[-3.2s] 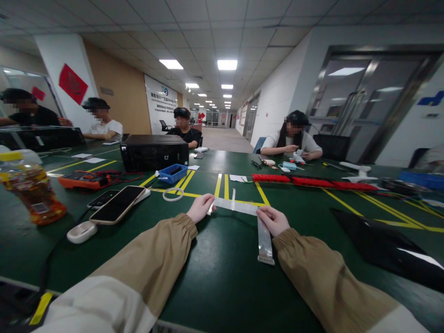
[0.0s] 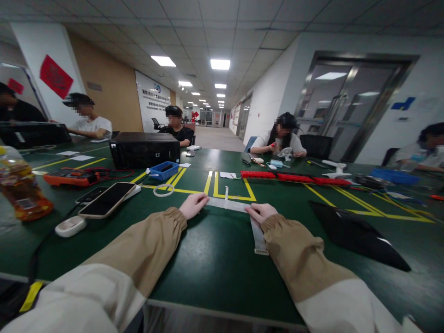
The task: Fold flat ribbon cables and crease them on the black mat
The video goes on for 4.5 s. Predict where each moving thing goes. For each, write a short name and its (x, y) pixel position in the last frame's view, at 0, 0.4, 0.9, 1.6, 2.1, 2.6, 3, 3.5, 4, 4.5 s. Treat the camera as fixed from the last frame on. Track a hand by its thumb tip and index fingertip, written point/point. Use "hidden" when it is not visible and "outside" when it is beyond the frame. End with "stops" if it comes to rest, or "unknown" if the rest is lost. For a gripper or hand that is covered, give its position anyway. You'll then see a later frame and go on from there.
silver flat ribbon cable: (240, 207) (239, 209) (239, 213) (242, 211) (244, 216) (243, 221) (246, 225) (248, 225) (247, 222) (247, 222)
black mat: (356, 234) (356, 234) (356, 234) (358, 232) (336, 221) (274, 202) (252, 213) stops
left hand: (210, 199)/(207, 204) (208, 197)/(208, 202) (221, 204)/(220, 205) (219, 203)/(218, 204) (221, 207)/(222, 206) (223, 218)/(227, 194) (225, 219)/(231, 196) (232, 216)/(237, 200) (233, 214)/(237, 206) (235, 214)/(237, 211)
right hand: (246, 208)/(255, 217) (242, 211)/(253, 219) (240, 210)/(249, 216) (318, 216)/(344, 221) (307, 214)/(323, 215) (269, 218)/(275, 208) (253, 225)/(253, 210) (234, 202)/(235, 202) (237, 197)/(238, 199) (240, 199)/(241, 202)

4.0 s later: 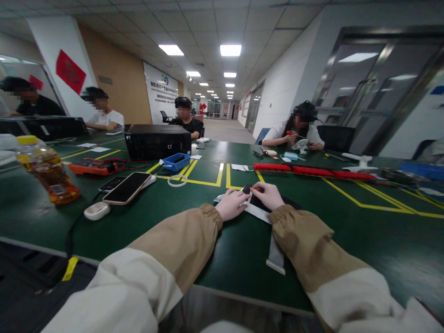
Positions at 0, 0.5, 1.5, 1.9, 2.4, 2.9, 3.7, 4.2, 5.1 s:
left hand: (247, 206)/(252, 198) (250, 206)/(252, 203) (250, 206)/(251, 205) (248, 210)/(252, 205) (247, 211)/(252, 209) (247, 210)/(251, 209) (245, 210)/(246, 210) (246, 208)/(247, 210) (248, 210)/(250, 212)
right hand: (251, 189)/(252, 191) (254, 192)/(255, 194) (261, 194)/(255, 196) stops

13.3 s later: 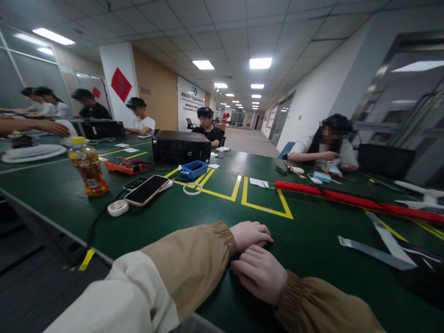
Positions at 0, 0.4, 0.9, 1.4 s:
right hand: (237, 267)/(232, 269) (239, 268)/(234, 270) (250, 253)/(243, 254) (262, 238)/(260, 241)

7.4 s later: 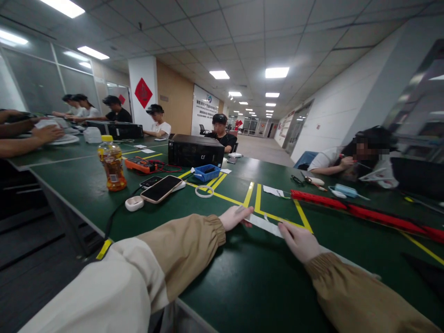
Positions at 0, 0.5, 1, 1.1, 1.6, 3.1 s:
silver flat ribbon cable: (276, 230) (276, 224) (276, 218) (275, 215) (278, 222) (271, 216)
right hand: (281, 225)/(281, 232) (272, 230)/(267, 225) (286, 223)/(296, 215) (284, 225)/(287, 216) (271, 237)/(266, 230) (282, 227)/(277, 214)

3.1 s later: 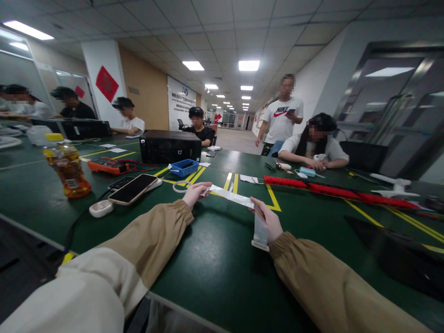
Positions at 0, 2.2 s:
right hand: (253, 209)/(249, 199) (255, 206)/(252, 210)

